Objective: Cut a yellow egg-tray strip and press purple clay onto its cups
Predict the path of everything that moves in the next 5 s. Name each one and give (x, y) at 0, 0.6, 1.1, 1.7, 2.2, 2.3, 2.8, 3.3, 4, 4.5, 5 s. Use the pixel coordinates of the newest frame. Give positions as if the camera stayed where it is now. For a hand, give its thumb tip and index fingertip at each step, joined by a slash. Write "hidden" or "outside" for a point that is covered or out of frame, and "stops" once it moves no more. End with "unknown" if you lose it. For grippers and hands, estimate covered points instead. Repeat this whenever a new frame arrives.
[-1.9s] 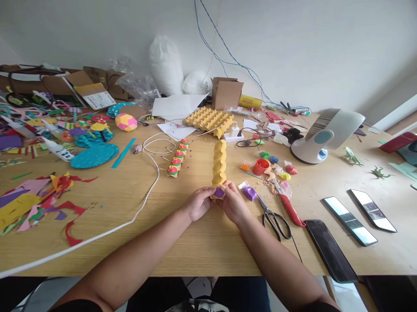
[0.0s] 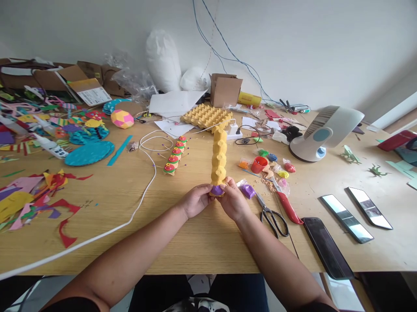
yellow egg-tray strip with purple clay: (219, 160) (219, 160) (219, 163) (218, 162) (215, 165) (214, 167) (214, 168) (212, 168) (214, 165) (215, 159) (215, 154)
left hand: (212, 185)/(215, 187) (212, 184)/(214, 188) (210, 183)/(213, 184) (210, 182)/(214, 181) (208, 178)/(214, 180) (207, 177)/(214, 180) (213, 184)/(214, 183) (210, 180)/(213, 181) (213, 185)/(214, 186) (209, 181)/(213, 184) (212, 184)/(215, 184)
right hand: (221, 185)/(227, 183) (222, 184)/(227, 182) (222, 184)/(227, 182) (222, 183)/(226, 181) (220, 184)/(225, 180) (220, 183)/(225, 180) (220, 182)/(223, 180) (218, 182)/(222, 177) (215, 184)/(217, 177) (212, 189)/(215, 180) (216, 186)/(221, 179)

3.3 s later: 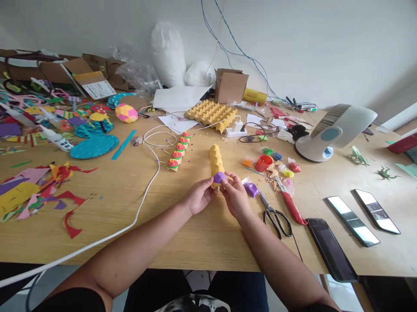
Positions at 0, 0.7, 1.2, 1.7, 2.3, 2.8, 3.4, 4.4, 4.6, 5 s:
yellow egg-tray strip with purple clay: (216, 165) (219, 162) (220, 156) (220, 151) (218, 151) (222, 150) (222, 152) (217, 152) stops
right hand: (223, 180)/(226, 174) (220, 181)/(222, 175) (216, 186)/(219, 177) (221, 183)/(226, 177) (217, 184)/(223, 180) (218, 185)/(224, 178) (223, 182)/(229, 179) (219, 184)/(226, 181) (221, 182)/(227, 180) (223, 181)/(228, 180)

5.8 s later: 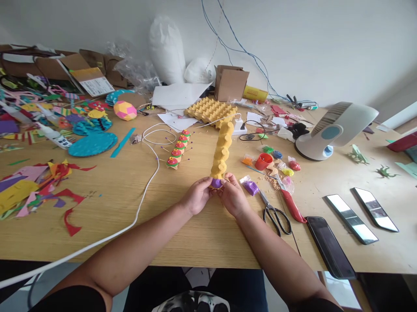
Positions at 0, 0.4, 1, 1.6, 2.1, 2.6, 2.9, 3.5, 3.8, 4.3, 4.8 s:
yellow egg-tray strip with purple clay: (222, 155) (221, 155) (222, 157) (221, 158) (220, 161) (216, 163) (214, 163) (218, 165) stops
right hand: (223, 180)/(227, 178) (223, 179)/(227, 178) (225, 176)/(226, 178) (223, 179)/(227, 178) (225, 176)/(227, 178) (221, 180)/(225, 174) (220, 179)/(223, 175) (218, 179)/(223, 174) (215, 181)/(219, 175) (215, 182)/(217, 174) (215, 182)/(216, 174)

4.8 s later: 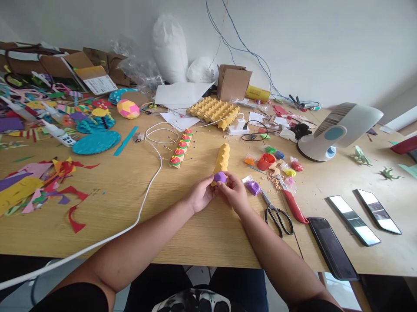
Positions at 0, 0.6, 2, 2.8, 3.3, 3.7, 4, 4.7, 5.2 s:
right hand: (217, 182)/(218, 173) (218, 180)/(219, 171) (223, 179)/(224, 173) (225, 178)/(226, 172) (222, 179)/(224, 173) stops

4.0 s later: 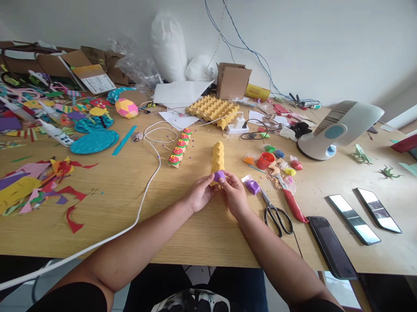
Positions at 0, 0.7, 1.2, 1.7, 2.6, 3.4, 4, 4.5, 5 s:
yellow egg-tray strip with purple clay: (218, 163) (220, 163) (220, 163) (220, 165) (221, 157) (223, 156) (222, 160) (221, 163) (217, 163)
right hand: (220, 179)/(221, 172) (219, 179)/(219, 172) (220, 178)/(219, 173) (216, 181)/(218, 172) (229, 175)/(229, 173) (225, 179)/(229, 177) (224, 178)/(230, 178) (225, 176)/(228, 177) (224, 177)/(226, 176)

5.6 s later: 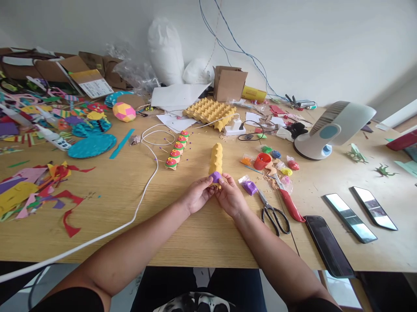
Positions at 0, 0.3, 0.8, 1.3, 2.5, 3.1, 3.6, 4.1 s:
left hand: (213, 178)/(217, 178) (213, 178)/(217, 178) (213, 177)/(216, 178) (211, 176)/(214, 177) (212, 176)/(209, 184) (216, 191)/(217, 170) (210, 191)/(218, 176) (215, 184)/(216, 176)
right hand: (220, 179)/(224, 175) (218, 180)/(224, 175) (217, 181)/(225, 179) (220, 178)/(224, 177) (224, 176)/(226, 176) (220, 178)/(223, 178) (239, 181)/(237, 172) (226, 180)/(221, 169)

